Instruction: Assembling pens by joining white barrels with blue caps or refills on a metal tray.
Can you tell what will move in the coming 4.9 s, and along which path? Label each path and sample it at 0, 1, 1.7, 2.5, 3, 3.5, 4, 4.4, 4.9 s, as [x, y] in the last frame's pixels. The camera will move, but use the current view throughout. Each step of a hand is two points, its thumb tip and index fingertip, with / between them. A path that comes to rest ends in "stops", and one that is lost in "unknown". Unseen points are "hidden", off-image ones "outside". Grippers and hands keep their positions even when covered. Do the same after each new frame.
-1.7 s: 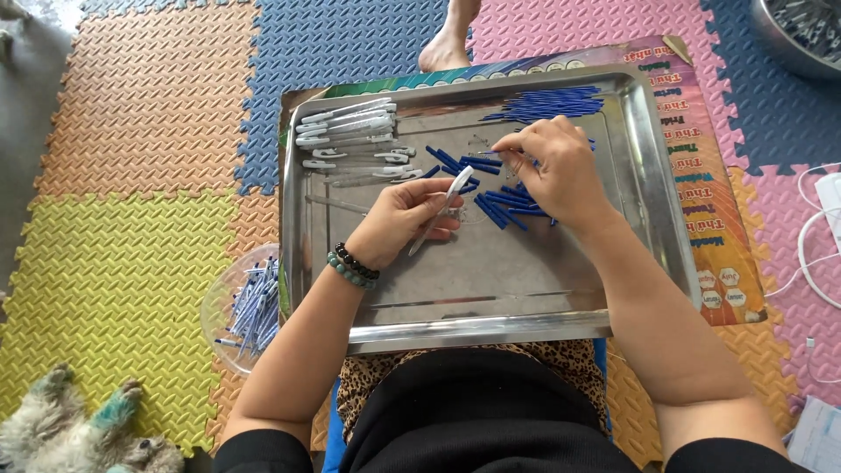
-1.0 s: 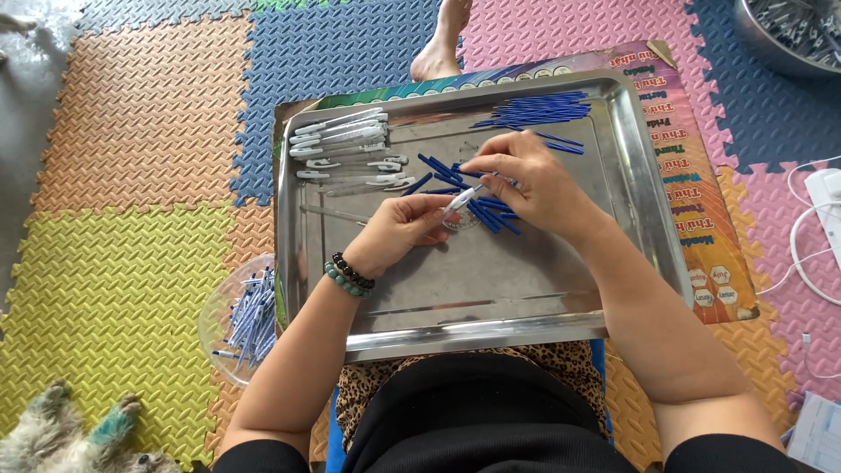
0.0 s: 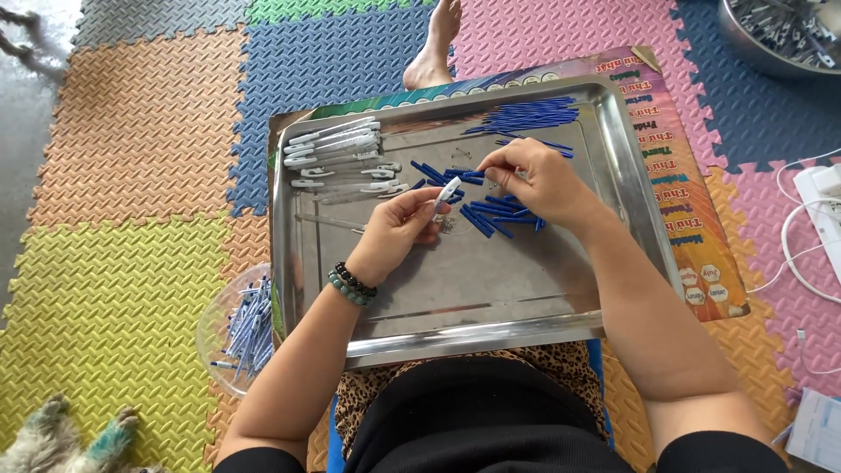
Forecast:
white and clear pen barrel: [440, 202] [444, 208] [445, 209] [448, 208] [444, 207] [323, 183] [228, 314] hidden hidden
white and clear pen barrel: [332, 223] [332, 223] [332, 223] [332, 223] [332, 223] [332, 223] [332, 223] [332, 223] [374, 230]
short blue pen cap tube: [473, 175] [473, 189] [465, 199] hidden hidden hidden hidden hidden hidden
left hand: [431, 209]/[442, 191] [429, 216]/[445, 199] [431, 219]/[447, 205] [432, 220]/[449, 206] [428, 217]/[445, 201] [311, 205]/[317, 179] [221, 332]/[222, 322] [310, 237]/[311, 220] [364, 228]/[366, 220]
right hand: [489, 171]/[483, 171] [483, 180]/[479, 180] [463, 192]/[471, 202] [464, 174]/[483, 217] [468, 182]/[466, 204] [509, 174]/[508, 165] [512, 180]/[509, 175] [507, 183]/[508, 179] [507, 172]/[496, 165]

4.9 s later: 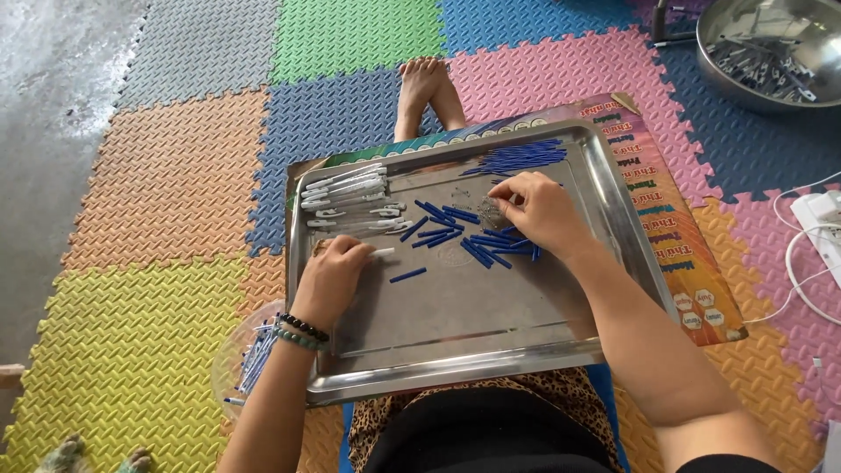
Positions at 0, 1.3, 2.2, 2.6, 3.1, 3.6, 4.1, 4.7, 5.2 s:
white and clear pen barrel: [371, 254] [445, 229] [415, 228] [421, 222] [418, 222] [427, 228] [427, 222] [380, 215] [415, 218]
thin blue pen refill: hidden hidden [514, 179] [468, 194] [466, 200] [458, 208] [450, 203] hidden hidden
left hand: [369, 258]/[371, 250] [441, 252]/[449, 222] [421, 234]/[425, 211] [422, 239]/[424, 215] [420, 240]/[426, 216] [425, 241]/[435, 216] [424, 243]/[430, 216] [389, 211]/[387, 186] [418, 237]/[423, 216]
right hand: [501, 204]/[491, 197] [471, 216]/[467, 211] [530, 177]/[533, 176] [485, 188]/[481, 186] [481, 193]/[478, 190] [469, 198]/[463, 196] [460, 211]/[446, 181] [482, 213]/[484, 207] [491, 216]/[492, 212]

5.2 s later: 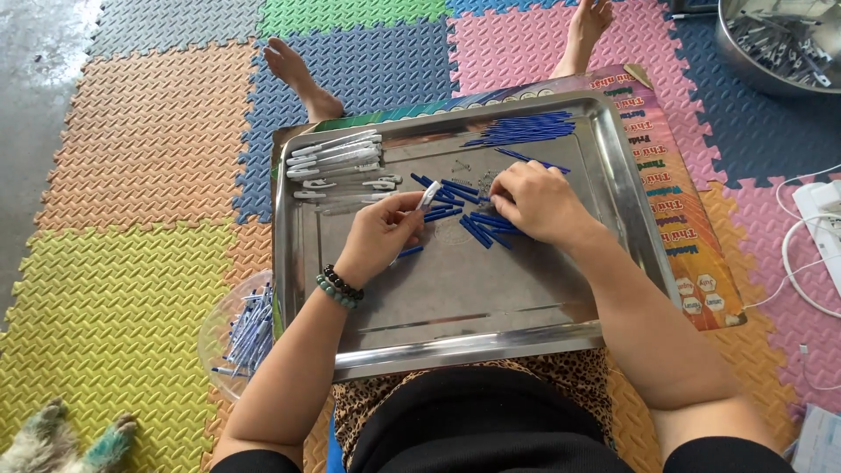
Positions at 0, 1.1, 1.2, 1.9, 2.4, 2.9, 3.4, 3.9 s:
white and clear pen barrel: [423, 202] [443, 216] [443, 216] [446, 217] [449, 209] [450, 210] [390, 185] hidden
short blue pen cap tube: [486, 200] [465, 202] hidden hidden hidden hidden hidden hidden
left hand: [419, 218]/[425, 196] [432, 227]/[442, 204] [432, 227]/[444, 204] [433, 225]/[445, 206] [423, 228]/[435, 213] [425, 225]/[436, 213] [365, 208]/[376, 190] [231, 337]/[236, 329]
right hand: [496, 199]/[497, 195] [470, 196]/[465, 191] [466, 201]/[464, 197] [470, 207]/[470, 206] [477, 193]/[478, 196] [479, 193]/[479, 202] [498, 174]/[496, 169] [496, 197]/[499, 193]

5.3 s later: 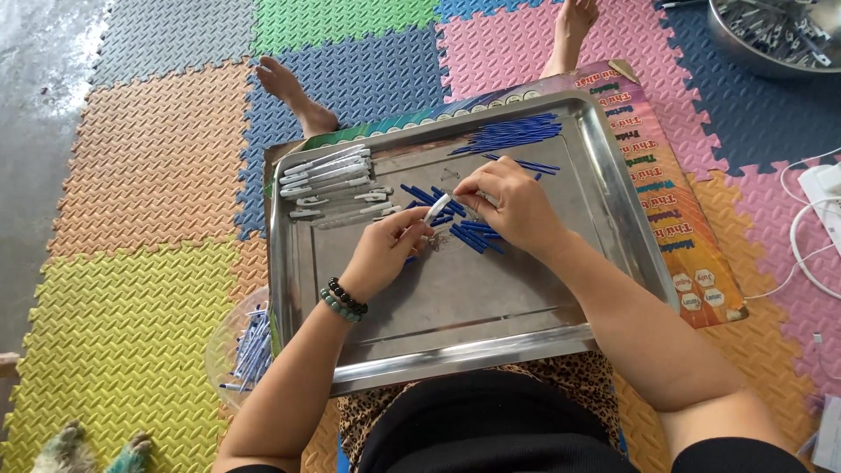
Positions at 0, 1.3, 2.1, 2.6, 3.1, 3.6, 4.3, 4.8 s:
white and clear pen barrel: [434, 212] [434, 215] [419, 211] [419, 212] [417, 211] [434, 222] [429, 211] [432, 215]
thin blue pen refill: [523, 167] [523, 167] [501, 168] [501, 174] [463, 187] [462, 196] hidden hidden
short blue pen cap tube: hidden hidden [516, 205] [516, 205] hidden hidden [508, 209] [458, 196]
right hand: [458, 198]/[455, 191] [457, 203]/[447, 194] [521, 171]/[524, 166] [526, 172]/[531, 180] [482, 178]/[479, 173] [474, 180]/[470, 172] [522, 202]/[522, 200] [469, 193]/[468, 190]

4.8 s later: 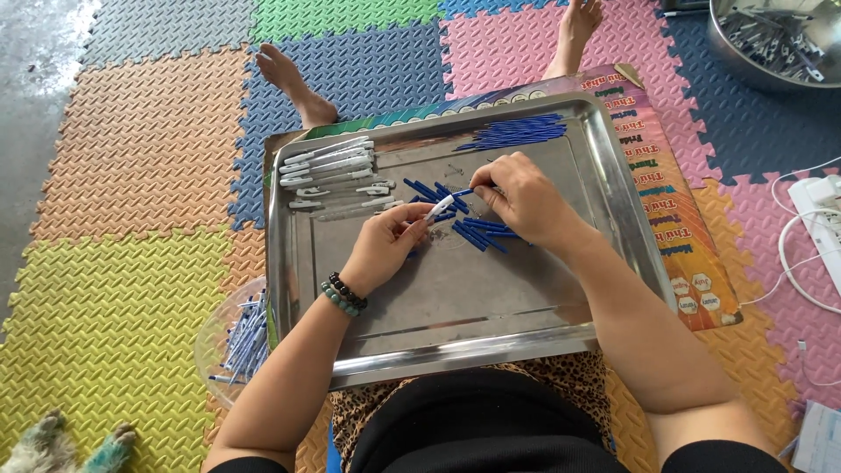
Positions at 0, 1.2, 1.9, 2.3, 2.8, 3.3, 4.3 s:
white and clear pen barrel: [436, 210] [432, 218] [438, 220] [439, 208] [441, 211] [446, 209] [316, 208]
left hand: [423, 226]/[433, 206] [414, 221]/[429, 209] [422, 228]/[434, 213] [418, 223]/[424, 209] [417, 229]/[426, 217] [422, 229]/[427, 216] [291, 229]/[299, 218]
right hand: [475, 190]/[474, 186] [474, 198]/[473, 201] [460, 206]/[463, 209] [476, 191]/[475, 192] [473, 193]/[479, 201] [477, 183]/[491, 214] [490, 190]/[493, 186]

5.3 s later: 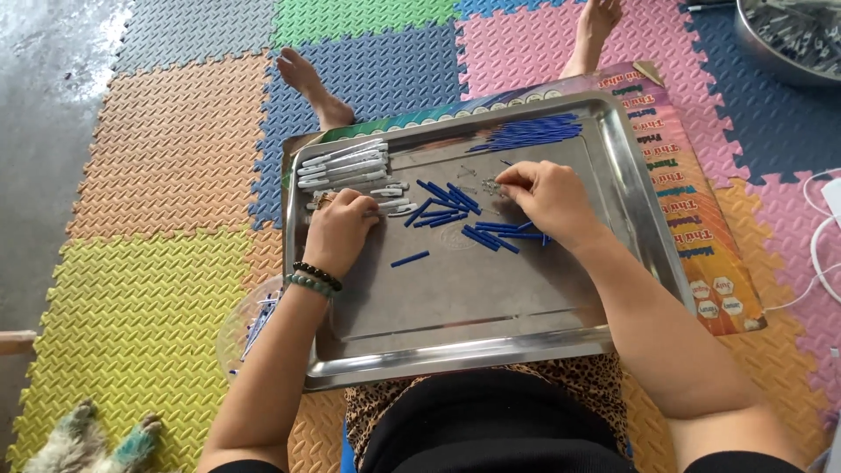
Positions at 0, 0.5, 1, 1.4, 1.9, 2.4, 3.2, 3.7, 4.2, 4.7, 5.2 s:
white and clear pen barrel: [381, 212] [431, 207] [442, 213] [417, 197] [423, 202] [431, 211] [415, 201] [428, 206] [436, 213] [440, 221] [433, 236]
thin blue pen refill: [507, 164] [507, 164] [507, 164] [517, 170] [470, 180] [468, 192] [424, 173] [440, 175] [451, 180] [464, 183] [494, 169]
short blue pen cap tube: hidden hidden hidden hidden hidden hidden [547, 210] [490, 167] [472, 169] [461, 175] [531, 126]
left hand: [377, 220]/[373, 210] [415, 222]/[413, 211] [426, 224]/[428, 216] [406, 218]/[416, 205] [406, 222]/[417, 211] [412, 225]/[423, 214] [409, 220]/[418, 204] [418, 223]/[428, 211] [425, 229]/[436, 218] [433, 233]/[444, 221] [426, 238]/[436, 214]
right hand: [505, 189]/[499, 185] [478, 188]/[474, 182] [469, 200]/[461, 192] [531, 179]/[534, 175] [488, 177]/[483, 176] [484, 181]/[481, 177] [534, 224]/[535, 216] [494, 183]/[485, 155] [477, 182]/[467, 161] [467, 181]/[465, 179] [530, 130]/[528, 134]

